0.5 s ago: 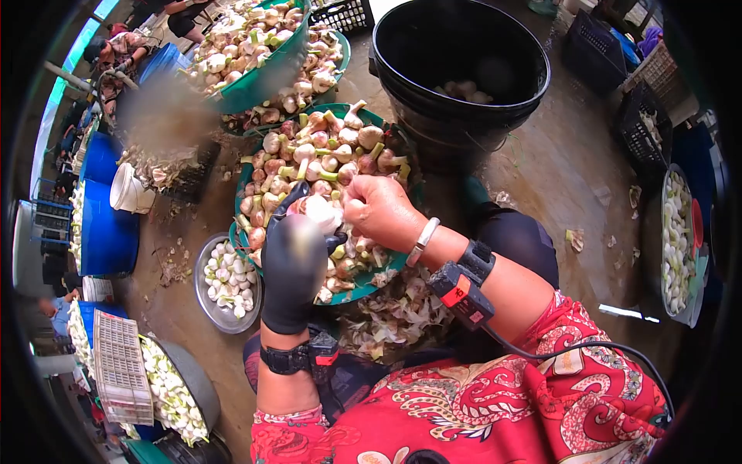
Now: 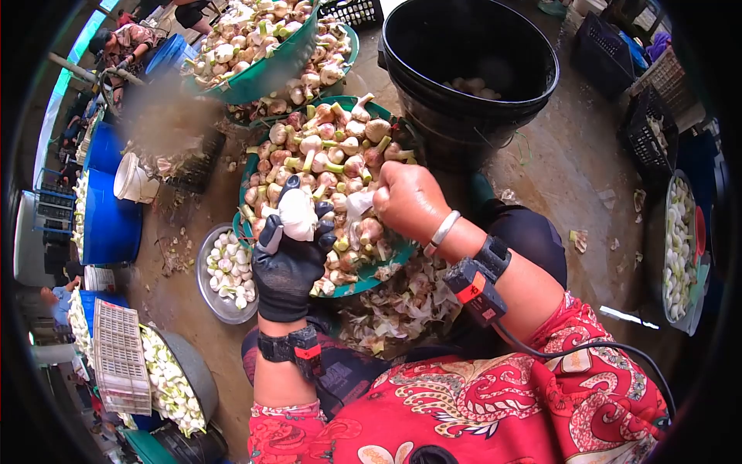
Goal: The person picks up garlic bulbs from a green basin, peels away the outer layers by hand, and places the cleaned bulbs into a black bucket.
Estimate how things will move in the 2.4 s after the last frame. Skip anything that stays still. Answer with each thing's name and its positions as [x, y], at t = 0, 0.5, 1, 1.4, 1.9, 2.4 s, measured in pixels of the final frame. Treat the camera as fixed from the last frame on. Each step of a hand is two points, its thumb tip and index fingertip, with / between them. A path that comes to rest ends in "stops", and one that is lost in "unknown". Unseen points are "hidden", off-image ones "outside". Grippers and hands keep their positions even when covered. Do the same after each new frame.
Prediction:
white and purple garlic bulb: [298, 213] [332, 215] [334, 213] [357, 218] outside hidden
left hand: [271, 220]/[293, 187] [342, 229]/[309, 179] [351, 234]/[323, 182] [370, 236]/[337, 181] outside [266, 58]/[264, 62]
right hand: [378, 192]/[383, 187] [359, 212]/[357, 211] [378, 185]/[375, 183] [366, 193]/[373, 191] [361, 214]/[365, 215] [388, 191]/[376, 193]

